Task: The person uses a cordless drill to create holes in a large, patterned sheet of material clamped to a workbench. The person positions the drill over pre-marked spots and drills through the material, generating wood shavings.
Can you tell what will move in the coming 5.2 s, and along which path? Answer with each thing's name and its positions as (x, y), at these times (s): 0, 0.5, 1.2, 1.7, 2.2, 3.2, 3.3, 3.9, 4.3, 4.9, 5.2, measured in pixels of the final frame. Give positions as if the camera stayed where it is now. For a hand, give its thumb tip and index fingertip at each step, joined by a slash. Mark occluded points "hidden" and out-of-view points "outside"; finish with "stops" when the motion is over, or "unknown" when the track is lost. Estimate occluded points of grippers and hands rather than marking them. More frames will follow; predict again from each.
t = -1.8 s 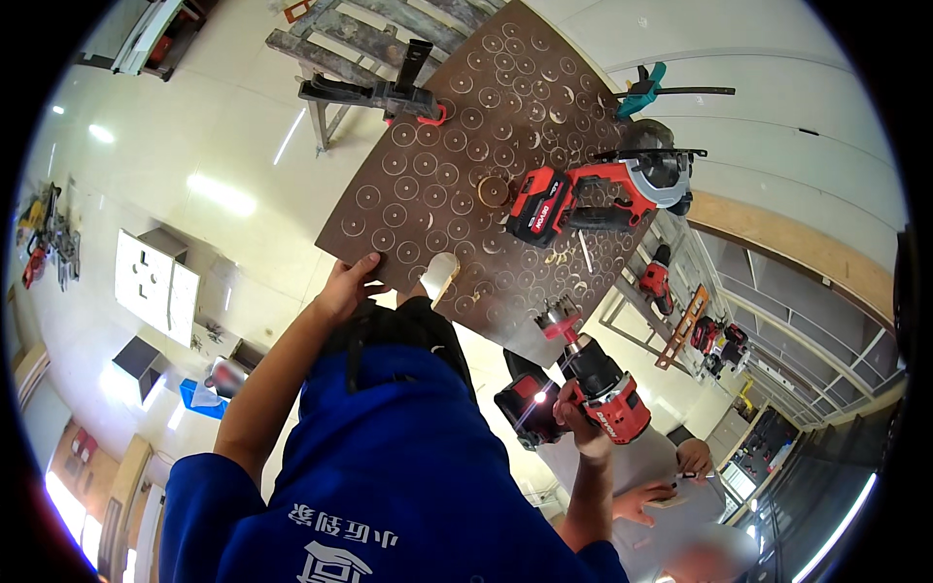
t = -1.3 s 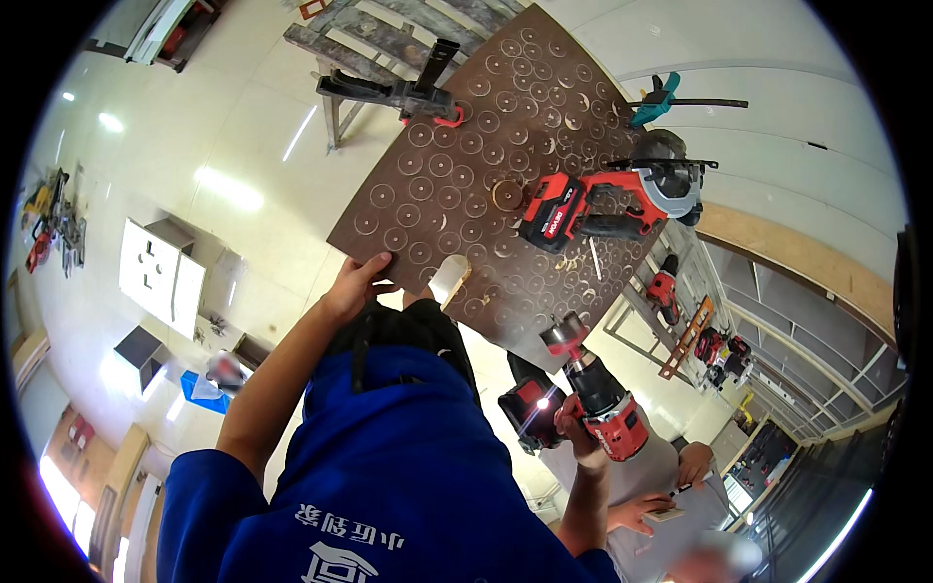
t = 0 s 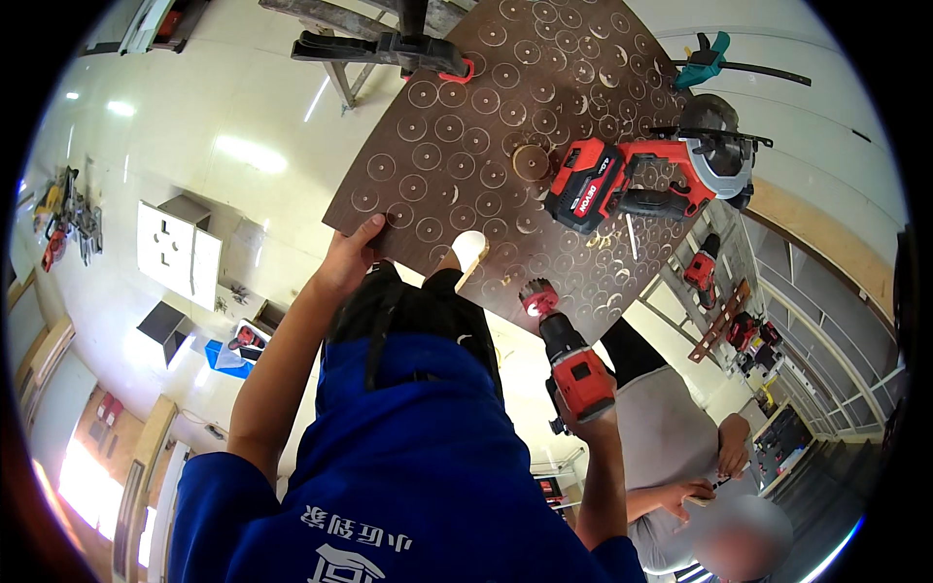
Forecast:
red and black cordless drill with hole saw: (574, 369) (572, 344) (545, 339) (539, 338) (540, 336) (550, 325) (551, 325) (538, 323) stops
right hand: (557, 388)/(563, 367) (563, 371)/(568, 346) (550, 375)/(560, 343) (544, 381)/(557, 347) (552, 383)/(562, 350) (559, 370)/(568, 346) (559, 370)/(569, 346) (550, 371)/(560, 343) stops

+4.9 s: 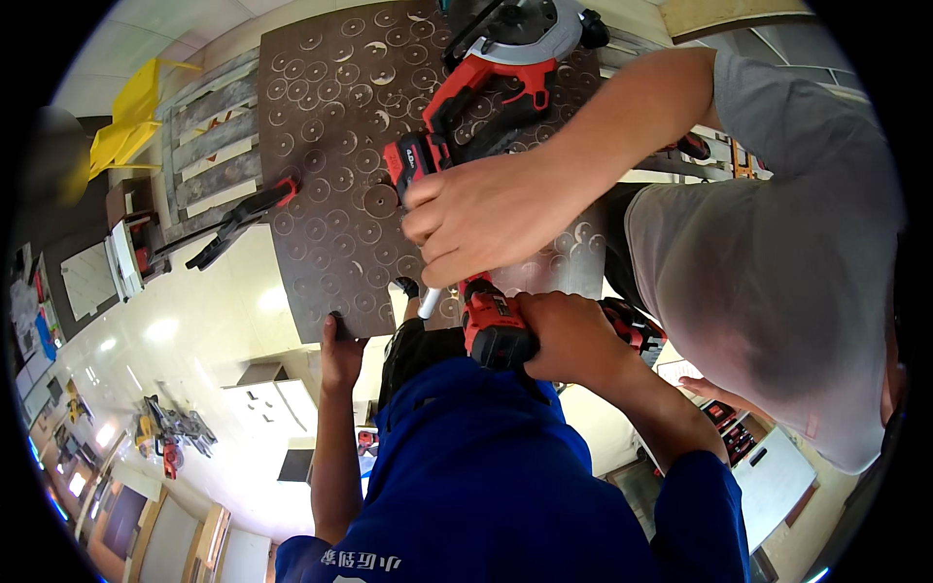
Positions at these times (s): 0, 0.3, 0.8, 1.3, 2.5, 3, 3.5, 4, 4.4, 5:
red and black cordless drill with hole saw: (496, 319) (496, 319) (512, 312) (518, 310) (488, 318) (488, 320) (494, 313) (496, 317) (516, 319) (520, 316)
left hand: (327, 318)/(341, 296) (328, 317)/(342, 296) (334, 313)/(343, 291) (337, 313)/(336, 295) (310, 315)/(300, 307) (313, 315)/(303, 307) (314, 315)/(306, 307) stops
right hand: (534, 351)/(525, 319) (534, 352)/(529, 317) (542, 344)/(529, 311) (548, 340)/(528, 302) (530, 351)/(527, 320) (537, 344)/(529, 315) (535, 346)/(525, 304) (535, 352)/(515, 296) (543, 347)/(523, 292) (552, 342)/(529, 303)

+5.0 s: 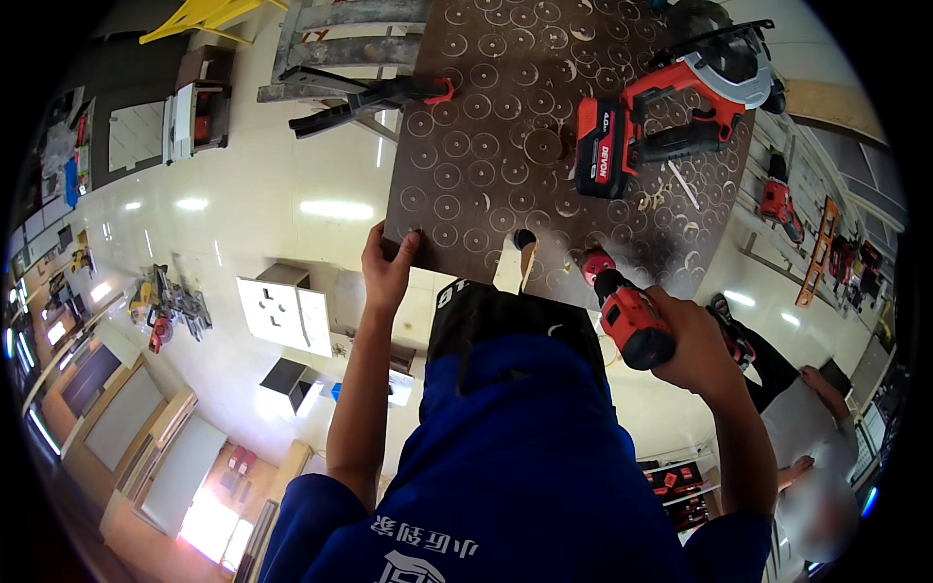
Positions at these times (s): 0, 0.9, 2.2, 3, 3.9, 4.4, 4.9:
red and black cordless drill with hole saw: (630, 315) (645, 303) (600, 309) (604, 318) (599, 316) (601, 316) (608, 311)
left hand: (416, 234)/(399, 220) (420, 235)/(403, 221) (394, 235)/(389, 225) (393, 237)/(387, 226) (394, 237)/(389, 228) (395, 237)/(389, 226) (433, 269)/(436, 255)
right hand: (649, 350)/(644, 306) (649, 342)/(645, 308) (623, 355)/(629, 311) (631, 361)/(626, 287) (624, 361)/(623, 285) stops

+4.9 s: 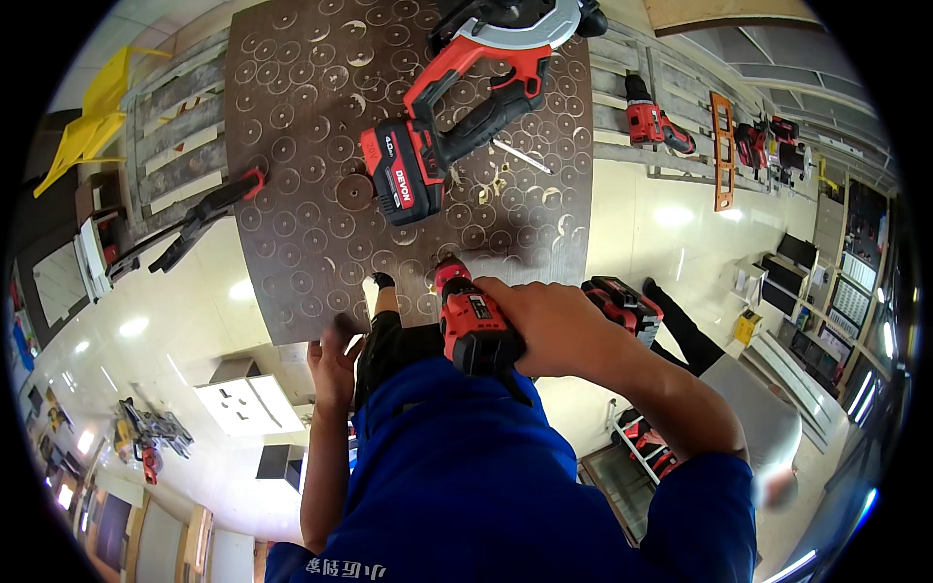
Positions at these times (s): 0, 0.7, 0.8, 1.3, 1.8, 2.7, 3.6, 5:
red and black cordless drill with hole saw: (477, 321) (474, 320) (476, 320) (475, 319) (478, 319) (494, 316) stops
left hand: (326, 332)/(326, 318) (363, 329)/(369, 322) (360, 329)/(367, 322) (361, 329)/(367, 321) (360, 329)/(366, 320) (370, 320)/(377, 311) (365, 316)/(381, 306) (415, 319)/(408, 309)

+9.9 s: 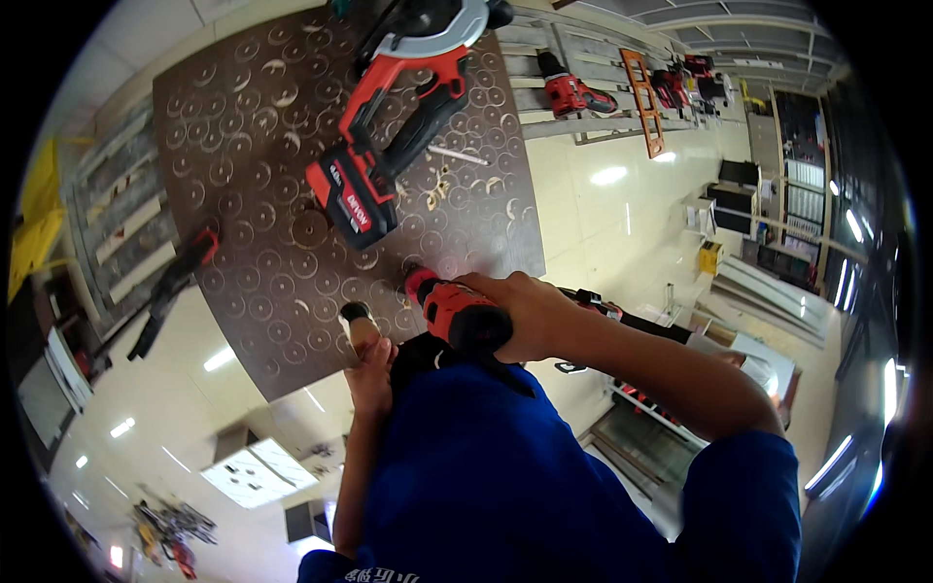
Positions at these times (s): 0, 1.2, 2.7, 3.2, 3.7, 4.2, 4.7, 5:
red and black cordless drill with hole saw: (459, 310) (473, 311) (472, 308) (473, 310) stops

